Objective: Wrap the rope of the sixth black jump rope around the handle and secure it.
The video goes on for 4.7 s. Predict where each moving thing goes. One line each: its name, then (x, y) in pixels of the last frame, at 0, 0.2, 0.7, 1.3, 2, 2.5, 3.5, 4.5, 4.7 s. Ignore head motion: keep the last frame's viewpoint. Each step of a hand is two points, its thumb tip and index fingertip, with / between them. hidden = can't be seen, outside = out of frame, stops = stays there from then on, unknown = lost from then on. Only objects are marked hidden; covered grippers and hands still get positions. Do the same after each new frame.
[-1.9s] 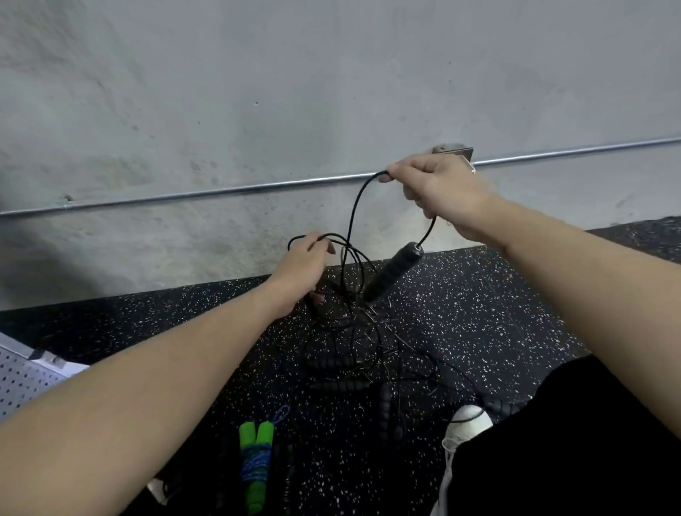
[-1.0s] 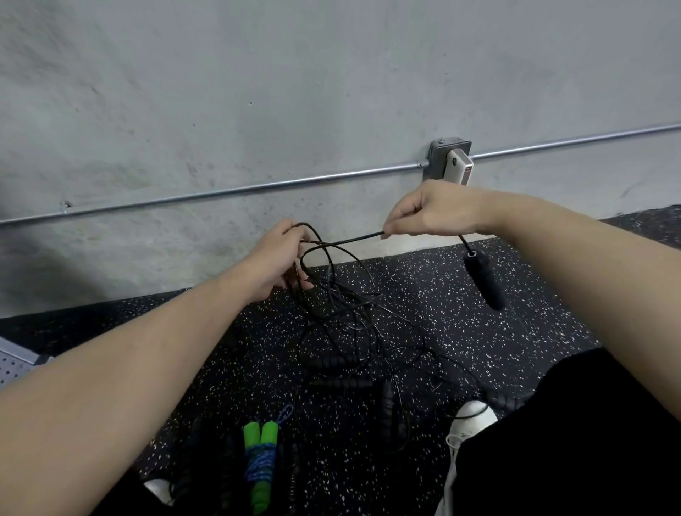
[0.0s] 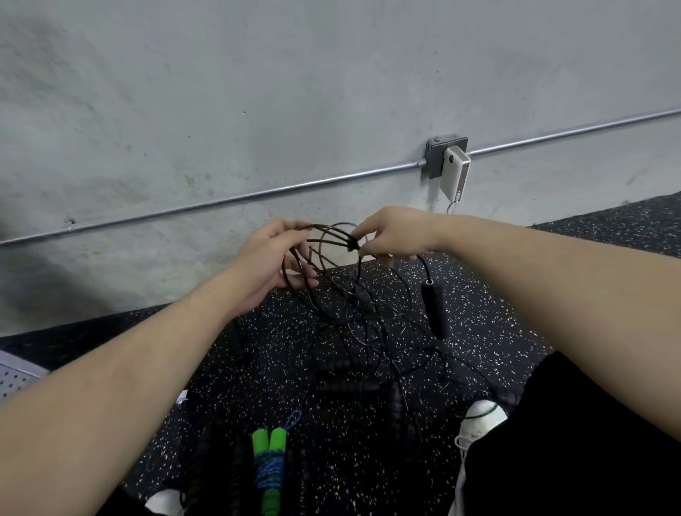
black jump rope: (356, 279) (356, 272) (366, 274) (364, 278) (352, 272) (332, 282) stops
left hand: (308, 233)/(314, 234) (304, 237)/(307, 247) (287, 280)/(300, 275) (333, 230)/(335, 239) (274, 174)/(283, 197) (287, 173)/(280, 199) (246, 226)/(248, 213) (300, 186)/(315, 204) (304, 183)/(320, 200)
right hand: (361, 249)/(345, 239) (369, 238)/(357, 230) (381, 223)/(370, 220) (372, 224)/(361, 223) (420, 243)/(413, 248) (402, 269)/(394, 274) (366, 214)/(370, 231) (419, 239)/(393, 207) (370, 265)/(329, 224)

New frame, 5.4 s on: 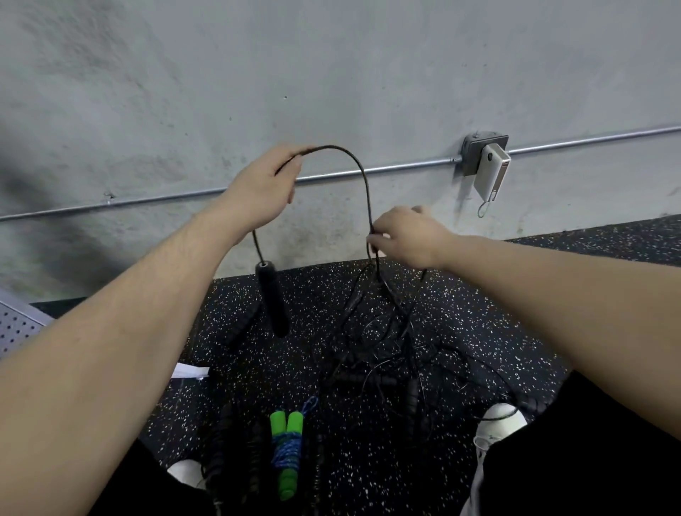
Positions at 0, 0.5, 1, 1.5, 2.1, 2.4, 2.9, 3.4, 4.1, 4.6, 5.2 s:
black jump rope: (375, 271) (379, 274) (379, 272) (360, 269) (354, 275) (348, 279) (355, 280) (350, 274) (361, 273) (372, 286) (381, 288)
left hand: (297, 153)/(317, 148) (382, 255)/(374, 246) (367, 242)/(366, 246) (345, 247)/(340, 249) (339, 243)/(333, 241) (341, 240)/(341, 242) (367, 256)/(349, 245) (315, 230)/(323, 217) (324, 233)/(328, 231) (358, 248)/(365, 241) (358, 240)/(363, 235)
right hand: (365, 234)/(380, 247) (372, 201)/(375, 220) (373, 282)/(387, 263) (417, 230)/(406, 221) (359, 265)/(365, 256) (346, 261)/(361, 253) (370, 253)/(377, 260) (379, 240)/(374, 246) (423, 228)/(437, 240) (363, 240)/(363, 245) (357, 236)/(363, 241)

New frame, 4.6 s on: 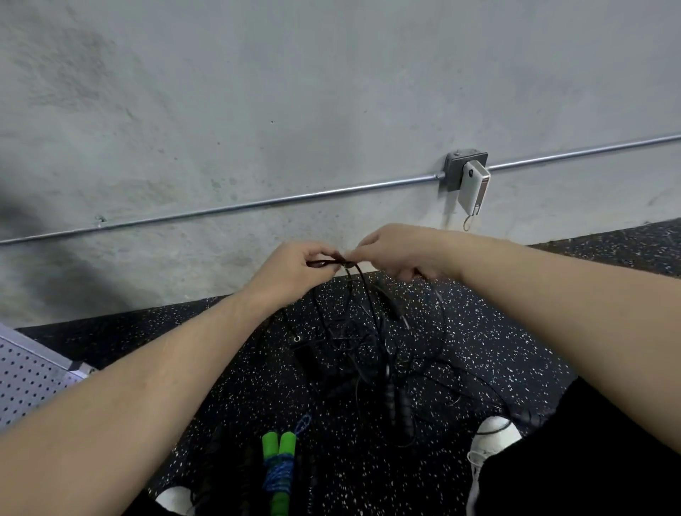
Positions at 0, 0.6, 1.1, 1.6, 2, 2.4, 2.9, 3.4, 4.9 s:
black jump rope: (356, 303) (365, 305) (362, 296) (367, 298) (370, 303) (363, 278) (355, 267) (326, 245) (342, 256)
left hand: (341, 267)/(348, 260) (340, 258)/(345, 254) (308, 238)/(314, 230) (305, 258)/(327, 255) (347, 294)/(350, 275) (363, 296)/(342, 268) (333, 237)/(338, 245) (331, 215)/(323, 220) (276, 249)/(270, 240)
right hand: (345, 258)/(346, 263) (339, 255)/(346, 260) (360, 239)/(347, 240) (373, 235)/(376, 239) (368, 193)/(372, 196) (368, 164)/(370, 169) (380, 149)/(388, 154) (357, 221)/(337, 218) (402, 152)/(384, 167)

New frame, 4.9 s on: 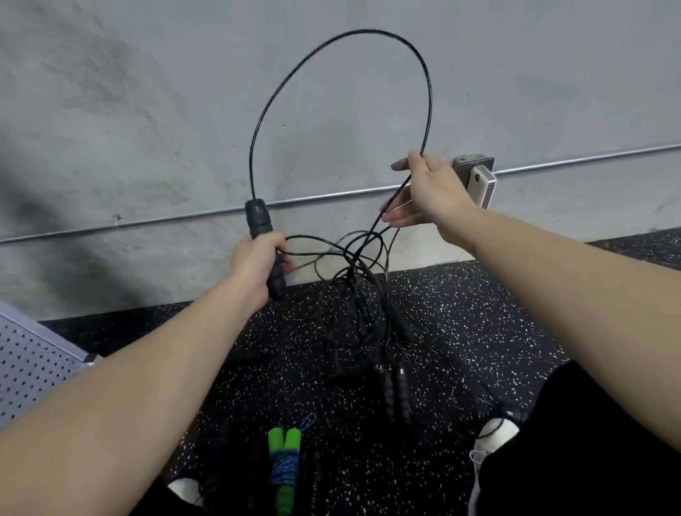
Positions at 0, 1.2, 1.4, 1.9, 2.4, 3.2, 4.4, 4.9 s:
black jump rope: (351, 255) (347, 254) (346, 255) (343, 256) (329, 257) (347, 266) (322, 267) (321, 246)
left hand: (288, 247)/(282, 238) (342, 236)/(342, 234) (339, 236)/(340, 237) (326, 227)/(320, 230) (292, 233)/(288, 230) (327, 256)/(325, 247) (312, 244)/(309, 234) (240, 204)/(247, 210)
right hand: (411, 156)/(393, 171) (382, 198)/(384, 223) (353, 244)/(352, 241) (367, 238)/(365, 238) (405, 216)/(404, 222) (384, 283)/(383, 290) (344, 276)/(320, 272) (325, 245)/(324, 243)

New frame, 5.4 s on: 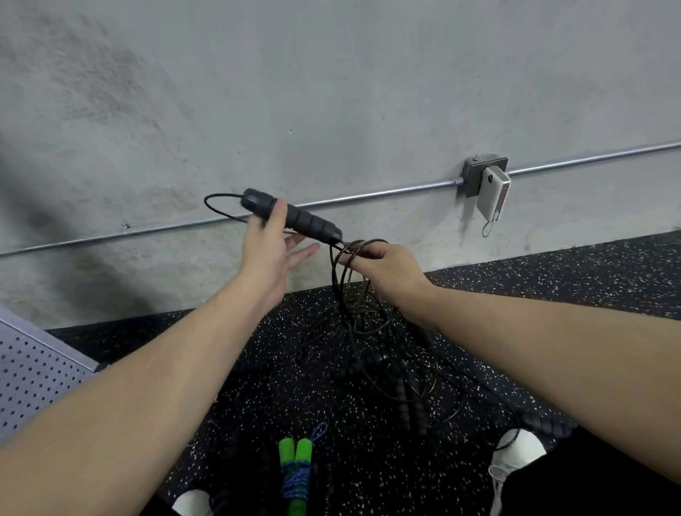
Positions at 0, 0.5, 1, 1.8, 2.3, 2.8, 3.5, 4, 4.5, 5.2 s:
black jump rope: (338, 255) (346, 266) (369, 291) (420, 278) (437, 275) (395, 280) (391, 271) (406, 246) (423, 183) (497, 172)
left hand: (278, 202)/(281, 203) (333, 229)/(337, 235) (345, 263)/(332, 271) (255, 264)/(255, 256) (295, 237)/(297, 227) (325, 205)/(323, 194) (314, 230)/(309, 222) (369, 266)/(368, 262) (388, 268)/(385, 260) (312, 317)/(298, 290)
right hand: (338, 254)/(343, 249) (336, 260)/(342, 257) (364, 294)/(381, 290) (512, 215)/(519, 231) (518, 245)/(512, 222) (399, 263)/(425, 288) (398, 249)/(413, 272) (410, 214)/(423, 239) (460, 138)/(461, 162) (565, 104)/(562, 125)

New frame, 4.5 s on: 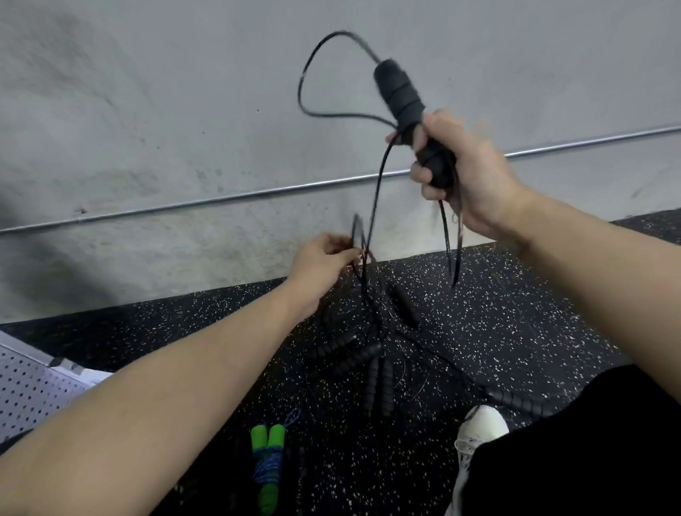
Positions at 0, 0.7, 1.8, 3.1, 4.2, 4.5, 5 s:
black jump rope: (388, 165) (461, 155) (404, 224) (442, 197) (476, 157) (452, 241) (475, 187)
left hand: (356, 252)/(353, 244) (282, 303)/(268, 277) (354, 155)/(370, 162) (367, 161)/(378, 173) (428, 263)/(441, 276) (408, 179)/(423, 187) (402, 217)/(407, 247)
right hand: (422, 117)/(422, 142) (523, 87)/(519, 107) (387, 236)/(384, 236) (450, 171)/(442, 180) (514, 85)/(503, 102) (453, 243)/(453, 256) (478, 155)/(478, 168)

